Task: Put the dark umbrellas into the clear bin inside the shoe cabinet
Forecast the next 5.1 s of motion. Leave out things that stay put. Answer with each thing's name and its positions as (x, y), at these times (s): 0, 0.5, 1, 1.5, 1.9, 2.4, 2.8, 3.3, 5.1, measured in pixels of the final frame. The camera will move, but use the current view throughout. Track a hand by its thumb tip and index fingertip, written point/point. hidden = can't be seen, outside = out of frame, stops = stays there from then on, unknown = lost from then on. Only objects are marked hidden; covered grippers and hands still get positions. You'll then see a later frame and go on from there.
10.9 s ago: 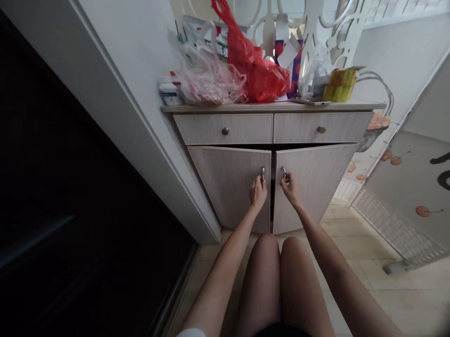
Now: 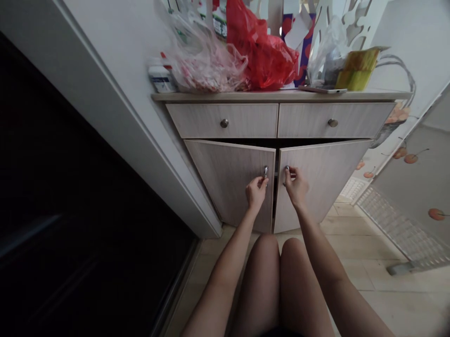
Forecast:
left cabinet door: (238, 187) (237, 183) (237, 182) (235, 184) (235, 184) (235, 184) (235, 184) (235, 185) (179, 218)
right cabinet door: (316, 185) (317, 181) (317, 181) (317, 184) (317, 184) (317, 184) (317, 184) (316, 183) (388, 219)
left hand: (266, 180)/(265, 180) (269, 170)/(269, 171) (270, 167)/(270, 167) (270, 166)/(267, 168) (248, 156)/(255, 175) (255, 161)/(261, 179) (271, 164)/(267, 167) (270, 170)/(270, 172) (134, 249)/(133, 246)
right hand: (288, 169)/(288, 170) (283, 161)/(283, 161) (282, 157)/(282, 158) (281, 154)/(286, 157) (300, 155)/(300, 174) (299, 159)/(296, 176) (283, 160)/(286, 166) (282, 167)/(281, 167) (448, 255)/(447, 254)

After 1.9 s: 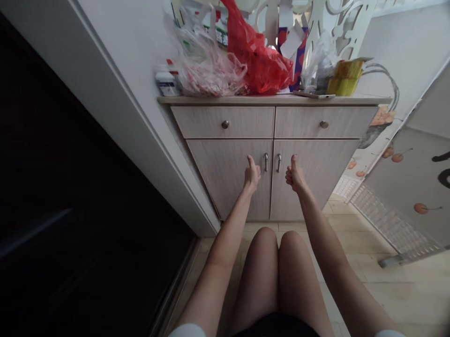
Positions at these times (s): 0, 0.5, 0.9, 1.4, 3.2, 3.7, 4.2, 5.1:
left cabinet door: (235, 182) (235, 182) (235, 182) (234, 182) (182, 213) (163, 212) (159, 208) (159, 208)
right cabinet door: (310, 180) (310, 180) (310, 180) (310, 180) (374, 211) (378, 209) (383, 207) (383, 207)
clear plastic bin: (280, 159) (280, 159) (280, 159) (280, 159) (280, 159) (280, 159) (279, 160) (284, 175)
left hand: (247, 154)/(253, 172) (253, 160)/(259, 176) (268, 162)/(264, 166) (267, 168)/(267, 170) (141, 239)/(140, 237) (125, 245)/(111, 241) (260, 164)/(261, 165) (254, 187)/(259, 188)
right hand: (295, 154)/(294, 171) (294, 157)/(291, 173) (279, 158)/(282, 164) (278, 165)/(278, 166) (421, 238)/(421, 238) unknown

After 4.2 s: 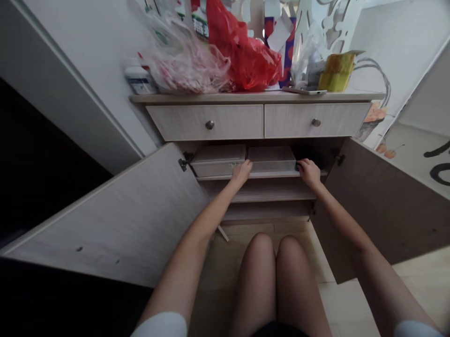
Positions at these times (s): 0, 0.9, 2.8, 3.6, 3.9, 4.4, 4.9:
clear plastic bin: (272, 161) (277, 177) (275, 226) stops
navy folded umbrella: (302, 155) (302, 155) (298, 160) (277, 219) (273, 216) stops
dark patterned folded umbrella: (311, 154) (311, 154) (311, 154) (311, 154) (311, 154) (311, 154) (303, 163)
left hand: (251, 166)/(253, 167) (245, 192)/(252, 192) (242, 224)/(245, 218) stops
right hand: (299, 164)/(297, 162) (307, 188)/(304, 191) (298, 170)/(302, 166) (301, 213)/(303, 208) (292, 215)/(293, 213) (292, 196)/(295, 196) unknown

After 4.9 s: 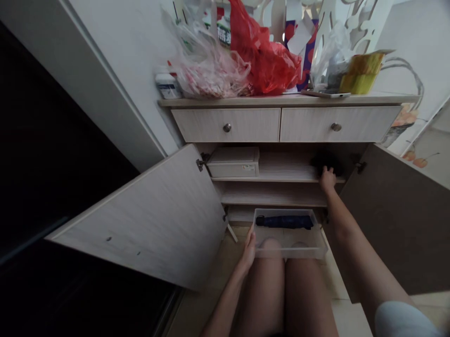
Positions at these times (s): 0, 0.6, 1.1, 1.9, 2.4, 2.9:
dark patterned folded umbrella: (317, 171) (308, 180) (286, 237) (284, 233) (285, 230) (286, 228)

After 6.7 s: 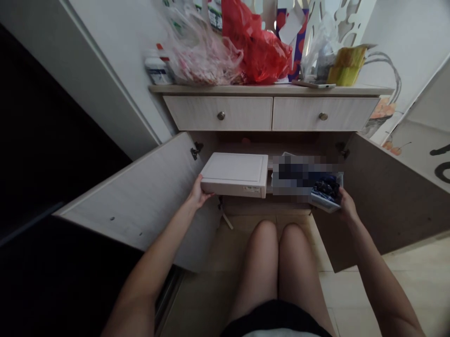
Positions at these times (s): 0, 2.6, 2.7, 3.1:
white plastic storage case: (235, 173) (271, 161) stops
left hand: (201, 176)/(207, 175) (254, 171)/(250, 168) (255, 169)/(251, 168) (250, 166)/(245, 164)
right hand: (337, 186)/(330, 186) (300, 152)/(292, 154) unknown

